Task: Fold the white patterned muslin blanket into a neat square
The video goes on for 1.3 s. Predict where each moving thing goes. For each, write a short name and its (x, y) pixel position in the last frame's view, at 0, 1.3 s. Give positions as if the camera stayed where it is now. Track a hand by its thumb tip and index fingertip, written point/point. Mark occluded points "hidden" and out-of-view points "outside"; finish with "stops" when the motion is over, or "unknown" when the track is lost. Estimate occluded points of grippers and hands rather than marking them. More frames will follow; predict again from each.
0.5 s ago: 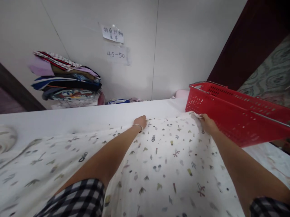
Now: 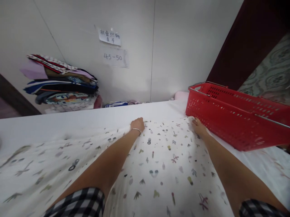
white patterned muslin blanket: (134, 169) (122, 175)
left hand: (142, 123)/(142, 122) (137, 188)/(145, 169)
right hand: (192, 122)/(194, 118) (231, 165)/(230, 156)

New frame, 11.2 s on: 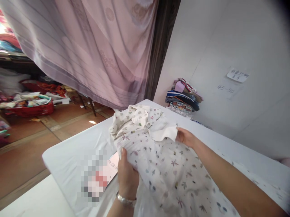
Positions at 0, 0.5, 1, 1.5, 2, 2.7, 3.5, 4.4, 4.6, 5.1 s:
white patterned muslin blanket: (186, 172) (180, 165) (209, 178) outside outside outside outside outside outside outside
left hand: (124, 151)/(127, 144) (132, 154)/(126, 146) (143, 154)/(145, 146) outside (215, 214)/(209, 211) (209, 179)/(207, 177) (231, 215)/(232, 215) (228, 195)/(222, 198) (222, 188)/(220, 183) (227, 209)/(223, 199)
right hand: (176, 128)/(174, 129) (164, 123)/(163, 121) (172, 191)/(168, 178) (213, 201)/(203, 193) (210, 208)/(202, 199) outside/(226, 201) outside/(232, 206) (230, 215)/(221, 198) (232, 211)/(218, 203) (226, 216)/(215, 198)

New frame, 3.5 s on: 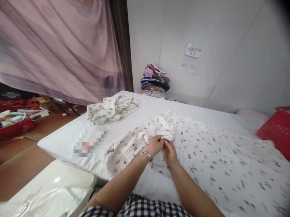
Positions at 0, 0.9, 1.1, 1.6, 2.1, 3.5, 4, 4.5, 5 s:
white patterned muslin blanket: (193, 154) (194, 155) (195, 157) (194, 157) (195, 156) (194, 157) (196, 154) (178, 140) (167, 138)
left hand: (164, 141)/(166, 141) (160, 130)/(159, 134) (154, 127)/(156, 126) (160, 138)/(162, 135) (165, 145)/(168, 144) (163, 147)/(164, 146) (147, 123)/(150, 120) (128, 92)/(129, 90) (130, 96)/(130, 94)
right hand: (166, 142)/(165, 136) (165, 141)/(164, 137) (168, 140)/(164, 140) (163, 142)/(162, 138) (163, 146)/(162, 138) (157, 150)/(162, 134) (157, 149)/(164, 133) (157, 148)/(157, 139) (171, 123)/(169, 122)

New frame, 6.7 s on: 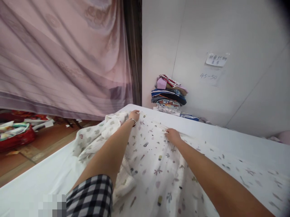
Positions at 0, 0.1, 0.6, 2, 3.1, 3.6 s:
white patterned muslin blanket: (179, 172) (179, 171) (179, 170) (193, 180) (186, 173) (182, 169)
right hand: (167, 133)/(166, 134) (168, 131)/(167, 131) (168, 130)/(168, 129) (198, 139)/(198, 140) (177, 134)/(176, 133) (177, 129)/(177, 130)

